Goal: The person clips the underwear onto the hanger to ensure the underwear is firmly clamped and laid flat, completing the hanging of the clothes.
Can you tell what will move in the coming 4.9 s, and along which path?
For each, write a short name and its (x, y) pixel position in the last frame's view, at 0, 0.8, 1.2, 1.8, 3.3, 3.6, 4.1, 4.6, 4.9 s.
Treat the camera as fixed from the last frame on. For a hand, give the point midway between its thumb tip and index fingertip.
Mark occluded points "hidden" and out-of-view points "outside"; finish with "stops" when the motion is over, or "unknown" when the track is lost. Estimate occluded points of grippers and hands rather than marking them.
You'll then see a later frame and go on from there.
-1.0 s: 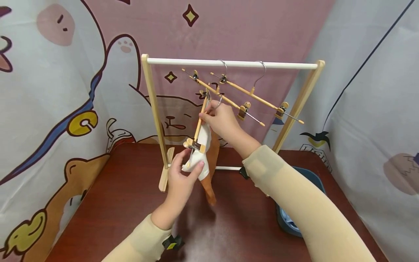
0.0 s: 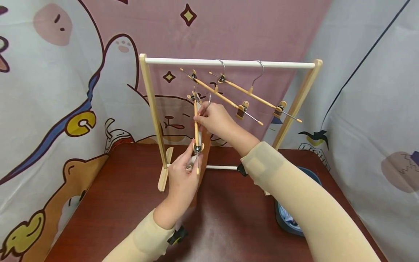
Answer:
wooden clip hanger: (196, 122) (195, 117) (196, 127) (198, 129) (192, 96) (183, 92) (185, 95) stops
orange and cream underwear: (204, 154) (199, 151) (202, 161) (202, 165) (195, 134) (188, 130) (191, 130) (191, 128) (187, 127)
left hand: (203, 147) (179, 133) (173, 108) (182, 105) (157, 111) (163, 116) stops
right hand: (200, 118) (199, 114) (200, 124) (201, 127) (192, 89) (186, 86) (189, 90) (202, 101) (201, 105)

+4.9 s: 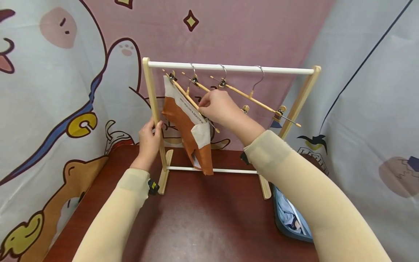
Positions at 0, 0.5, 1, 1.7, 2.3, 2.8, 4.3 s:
light blue underwear: (288, 213) (288, 213) (288, 213) (288, 213) (288, 213) (288, 213) (303, 204)
left hand: (166, 121) (166, 121) (166, 120) (166, 122) (161, 124) (217, 151) (294, 199)
right hand: (203, 108) (201, 107) (220, 128) (293, 178) (293, 232) (296, 233) (298, 233)

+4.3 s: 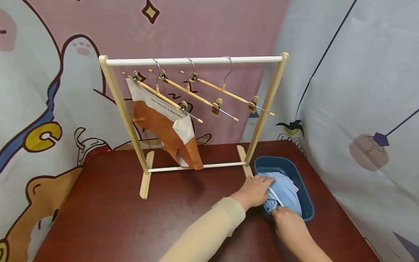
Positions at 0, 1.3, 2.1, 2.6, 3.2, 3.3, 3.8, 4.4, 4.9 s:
light blue underwear: (282, 192) (279, 188) (238, 178) (215, 190) (209, 204) (207, 204) (196, 202) (195, 203) (191, 206)
left hand: (276, 187) (268, 168) (236, 147) (215, 160) (187, 189) (184, 189) (175, 188) (181, 188) (186, 192)
right hand: (281, 219) (280, 220) (280, 220) (280, 219) (279, 220) (280, 220) (277, 220) (229, 201) (201, 194)

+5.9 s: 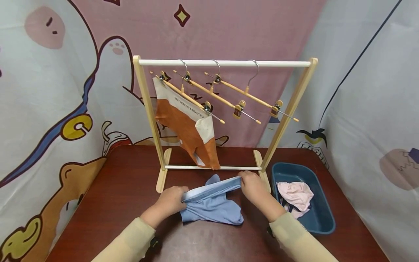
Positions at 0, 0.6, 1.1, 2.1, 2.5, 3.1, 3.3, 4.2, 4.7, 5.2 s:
light blue underwear: (212, 202) (206, 199) (205, 188) (213, 212) (213, 211) (213, 213) (212, 213) (212, 214) (211, 210) (214, 201)
left hand: (188, 203) (179, 179) (171, 166) (189, 186) (195, 197) (197, 179) (197, 183) (194, 186) (181, 176) (174, 170)
right hand: (245, 178) (264, 174) (266, 172) (254, 192) (245, 201) (242, 181) (241, 183) (238, 181) (252, 179) (268, 169)

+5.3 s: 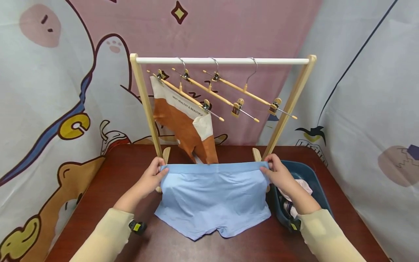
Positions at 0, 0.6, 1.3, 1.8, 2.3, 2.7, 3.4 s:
light blue underwear: (213, 197) (215, 201) (211, 205) stops
left hand: (171, 168) (168, 170) (180, 170) (196, 199) (195, 209) (211, 240) (207, 243)
right hand: (268, 165) (271, 165) (254, 169) (247, 199) (248, 214) (235, 242) (237, 241)

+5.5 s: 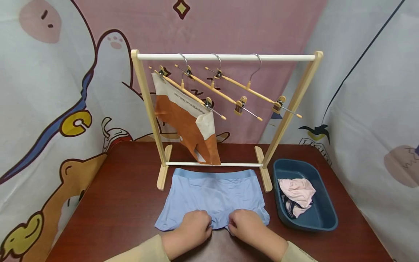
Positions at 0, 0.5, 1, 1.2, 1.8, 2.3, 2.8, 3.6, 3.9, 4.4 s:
left hand: (212, 230) (215, 236) (212, 237) (213, 244) (221, 220) (220, 212) (234, 234) (225, 233) (218, 223) (227, 240)

